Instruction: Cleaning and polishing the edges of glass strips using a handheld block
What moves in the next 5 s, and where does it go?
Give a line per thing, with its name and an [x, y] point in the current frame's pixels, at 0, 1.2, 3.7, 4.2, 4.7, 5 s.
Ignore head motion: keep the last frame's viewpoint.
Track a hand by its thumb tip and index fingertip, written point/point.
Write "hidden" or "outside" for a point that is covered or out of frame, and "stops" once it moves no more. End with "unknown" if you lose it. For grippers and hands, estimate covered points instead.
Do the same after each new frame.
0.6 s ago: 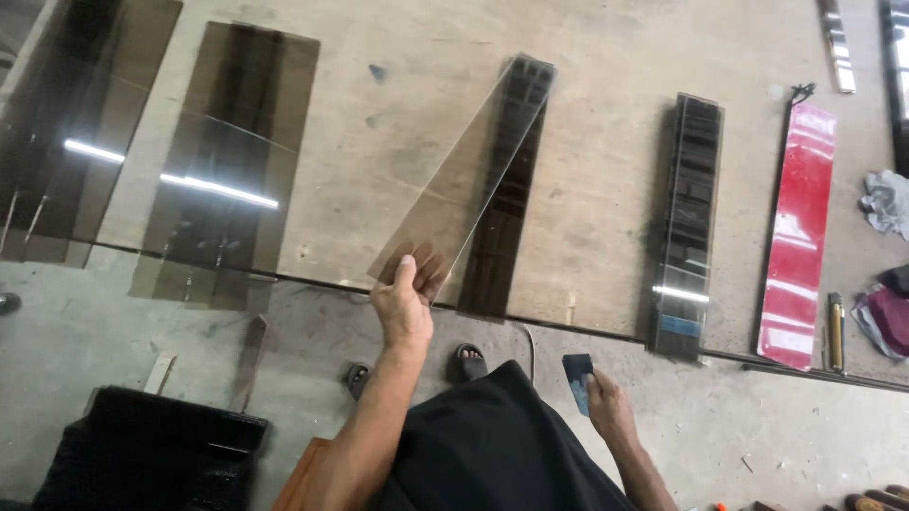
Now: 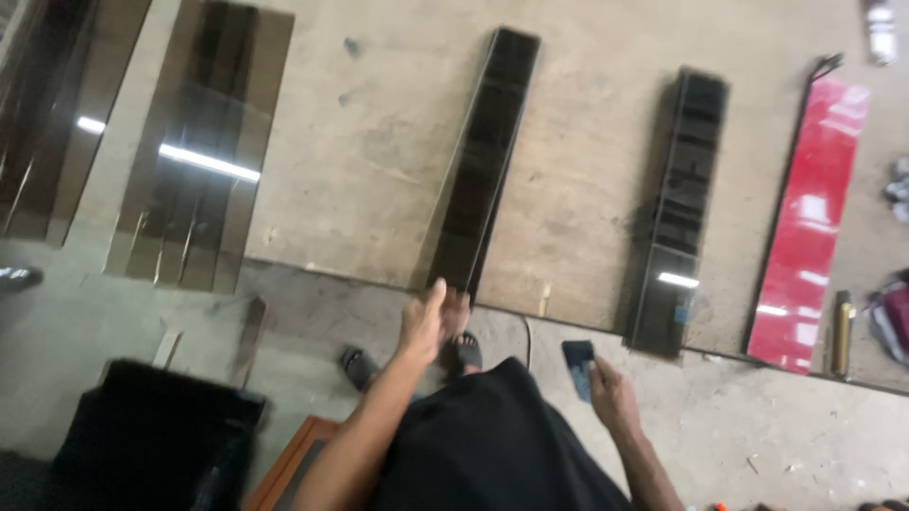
tinted glass strip: hidden hidden hidden hidden [201, 68] [104, 100]
blue-gray sanding block: [579, 369] [366, 329] [358, 228] [356, 229] [356, 231] [366, 209]
left hand: [444, 285]/[456, 298] [199, 359]/[227, 345] unknown
right hand: [592, 367]/[588, 364] [365, 315]/[367, 318] [361, 215]/[359, 217] [361, 219]/[357, 222] [361, 219]/[358, 220] [370, 198]/[369, 201]

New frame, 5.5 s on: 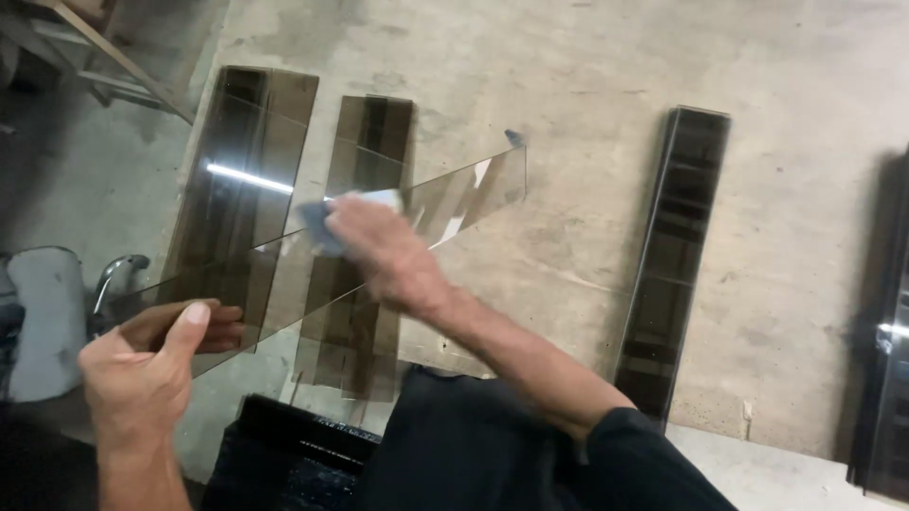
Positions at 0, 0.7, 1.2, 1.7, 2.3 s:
tinted glass strip: [334, 263] [361, 261] [352, 285] [345, 289] [316, 307]
blue-gray sanding block: [345, 220] [513, 153] [396, 205] [231, 319] [189, 350]
left hand: [208, 304]/[219, 307] [212, 331]/[222, 331] [229, 349]/[239, 354] [242, 352]/[248, 366] [236, 356]/[250, 361]
right hand: [375, 231]/[353, 218] [502, 163]/[497, 143] [381, 240]/[372, 207] [266, 324]/[246, 294] [244, 371]/[185, 344]

